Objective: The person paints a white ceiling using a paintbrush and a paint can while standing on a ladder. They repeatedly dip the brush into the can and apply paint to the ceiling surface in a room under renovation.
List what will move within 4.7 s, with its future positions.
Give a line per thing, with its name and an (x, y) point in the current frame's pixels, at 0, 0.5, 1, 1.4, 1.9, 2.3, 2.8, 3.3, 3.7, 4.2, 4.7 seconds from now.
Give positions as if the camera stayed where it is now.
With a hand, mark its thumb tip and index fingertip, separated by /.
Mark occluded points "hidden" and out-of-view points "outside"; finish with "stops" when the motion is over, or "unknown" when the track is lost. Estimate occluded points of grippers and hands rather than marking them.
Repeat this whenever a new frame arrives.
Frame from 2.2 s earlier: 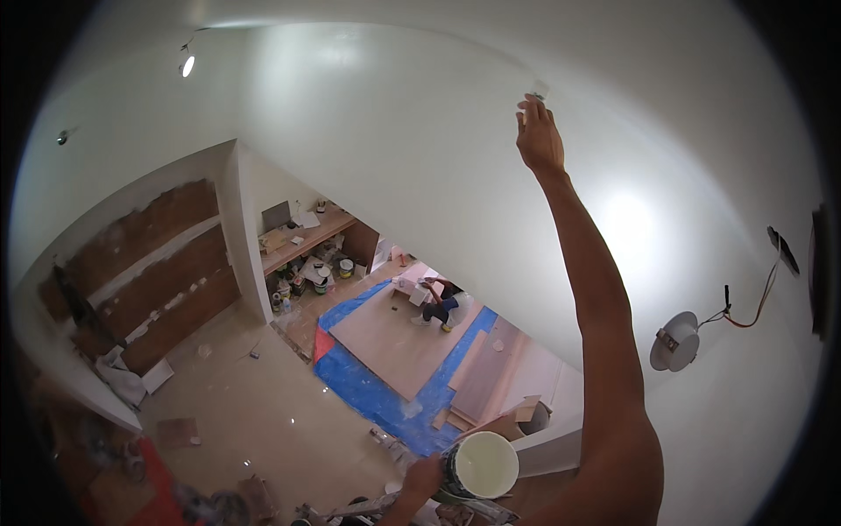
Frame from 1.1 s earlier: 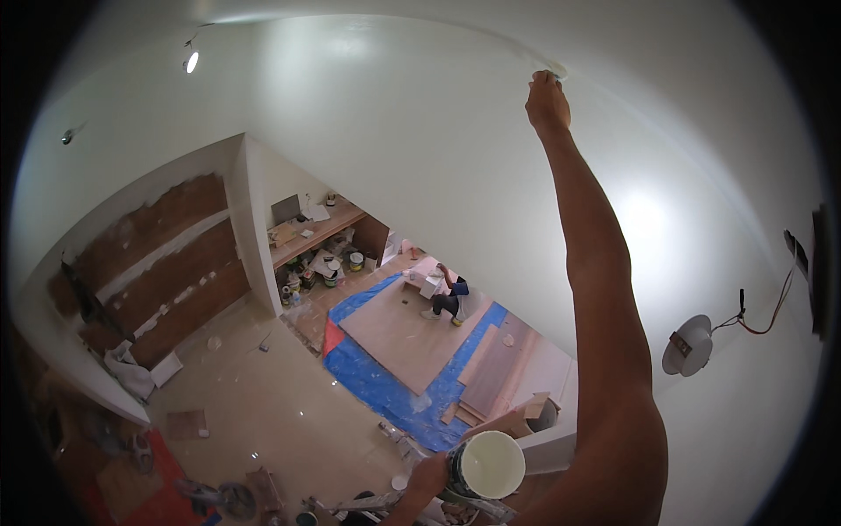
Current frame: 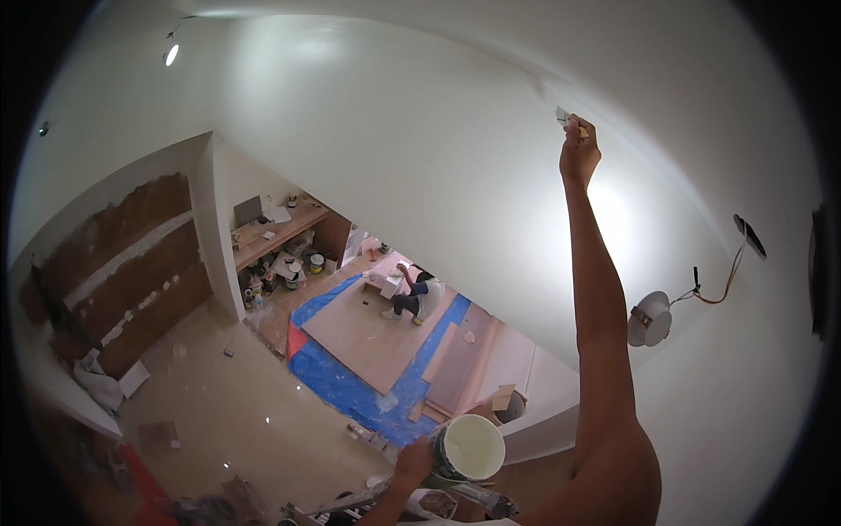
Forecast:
paintbrush with yellow-tipped handle: (569, 122) (486, 67) (541, 92) (588, 120) (597, 160) (505, 97) (495, 75) (607, 151) (525, 286) (518, 425) (443, 441)
right hand: (574, 121)/(572, 119) (496, 64)/(492, 63) (555, 91)/(551, 89) (600, 121)/(596, 118) (610, 170)/(611, 167) (517, 93)/(521, 97) (502, 69)/(501, 69) (612, 152)/(614, 149) (533, 297)/(538, 288) (527, 426)/(525, 418) (444, 449)/(443, 446)

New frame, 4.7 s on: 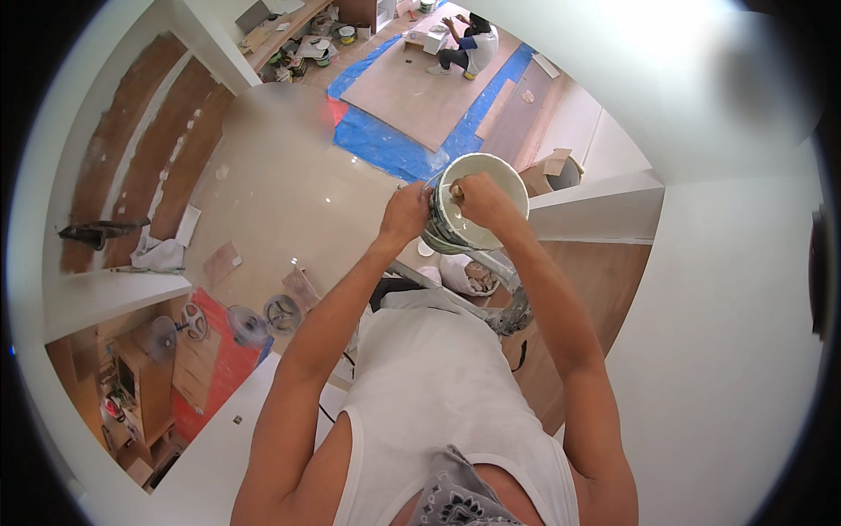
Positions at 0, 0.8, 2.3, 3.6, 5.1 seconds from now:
paintbrush with yellow-tipped handle: (457, 192) (553, 181) (581, 187) hidden hidden
open paint can: (477, 205) (474, 204) (463, 204) (445, 201) (437, 200)
left hand: (428, 186)/(425, 196) (427, 187)/(422, 195) (420, 193)/(419, 202) (426, 211)/(421, 194) (408, 202)/(402, 198)
right hand: (457, 202)/(456, 197) (564, 173)/(572, 166) (604, 181)/(596, 189) unknown

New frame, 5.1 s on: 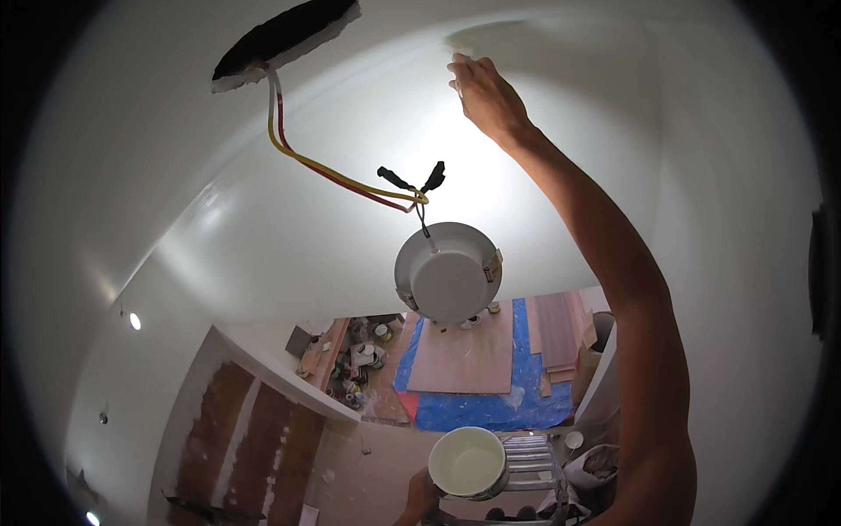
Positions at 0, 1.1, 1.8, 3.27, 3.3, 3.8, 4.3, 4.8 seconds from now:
paintbrush with yellow-tipped handle: (461, 68) (428, 78) (446, 62) (451, 64) (452, 65) (502, 55) (467, 54) (530, 39)
right hand: (454, 83)/(457, 69) (434, 107)/(430, 97) (444, 88)/(440, 72) (459, 60)/(458, 60) (457, 59)/(456, 59) (510, 52)/(506, 50) (476, 47)/(473, 50) (540, 34)/(537, 34)

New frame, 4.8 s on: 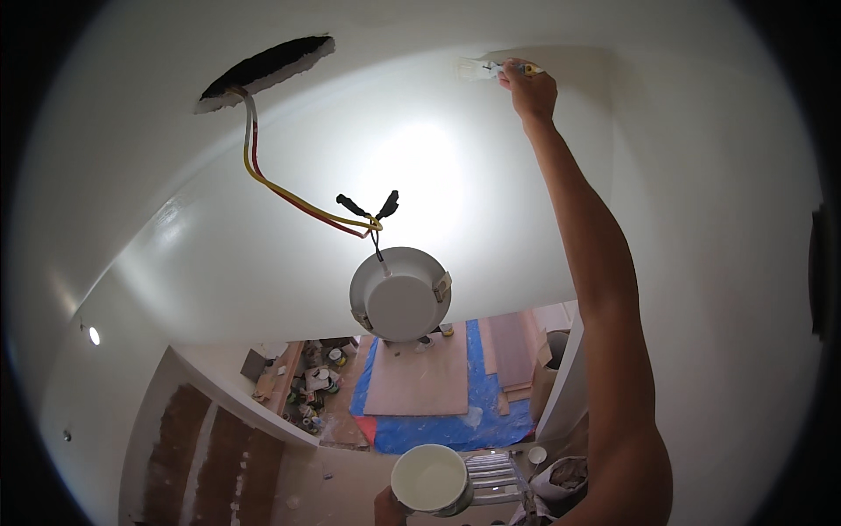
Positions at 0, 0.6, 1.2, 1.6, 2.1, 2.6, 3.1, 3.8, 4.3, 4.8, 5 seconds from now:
paintbrush with yellow-tipped handle: (497, 68) (570, 59) (415, 96) (519, 65) (570, 308) (520, 434) (425, 481) (477, 419) (471, 426) (494, 392) (460, 339)
open paint can: (431, 480) (431, 480) (430, 480) (430, 478) (428, 476) (434, 479) (438, 474) (439, 474) (440, 475) (443, 476) (449, 477)
right hand: (507, 64)/(504, 63) (579, 54)/(575, 57) (420, 84)/(425, 90) (525, 58)/(523, 63) (591, 310)/(585, 305) (535, 436)/(533, 427) (427, 488)/(425, 481) (476, 409)/(484, 396) (460, 409)/(479, 407) (487, 371)/(500, 371) (462, 319)/(466, 322)

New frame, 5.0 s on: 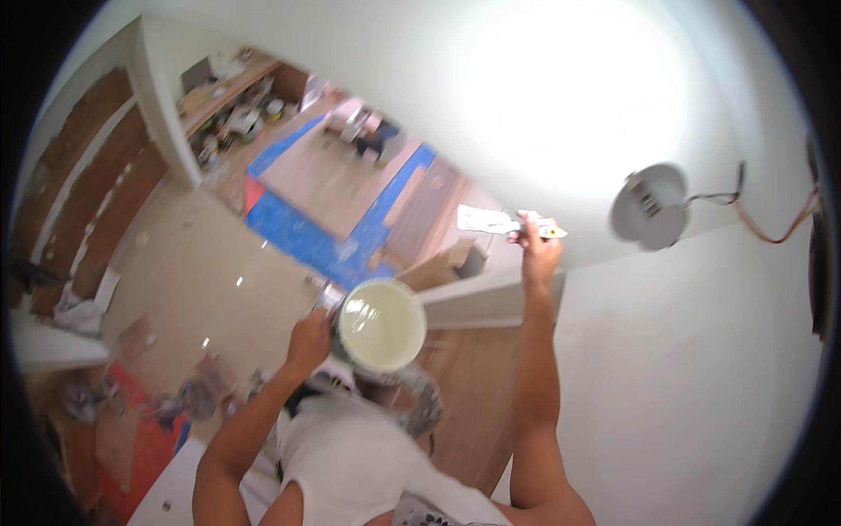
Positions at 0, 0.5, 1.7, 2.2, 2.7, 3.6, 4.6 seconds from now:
paintbrush with yellow-tipped handle: (510, 226) (553, 6) outside outside outside outside outside
right hand: (530, 216)/(527, 220) (520, 30)/(526, 9) outside outside outside outside outside

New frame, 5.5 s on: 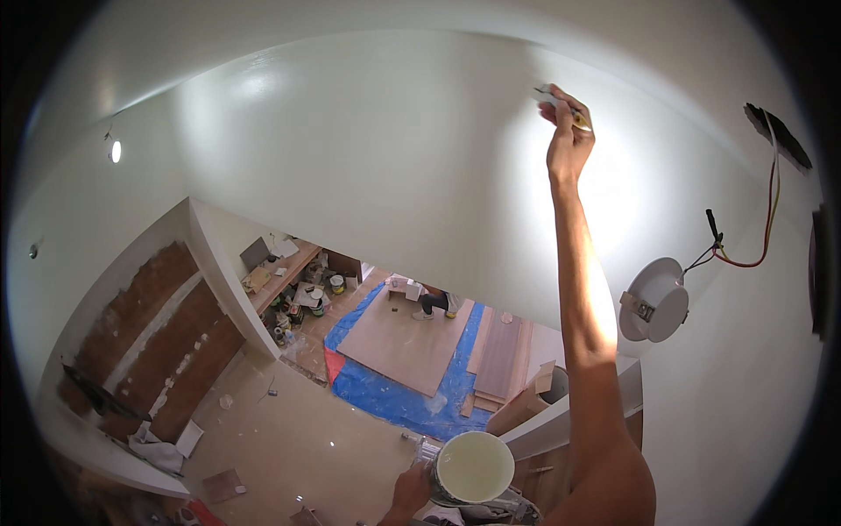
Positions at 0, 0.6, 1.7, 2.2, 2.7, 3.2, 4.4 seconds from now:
paintbrush with yellow-tipped handle: (552, 101) (496, 52) (624, 112) (503, 79) (502, 56) (535, 66) (669, 135)
right hand: (562, 103)/(555, 94) (500, 52)/(496, 46) (628, 117)/(633, 114) (520, 75)/(517, 76) (511, 53)/(508, 54) (545, 65)/(539, 64) (668, 132)/(671, 130)

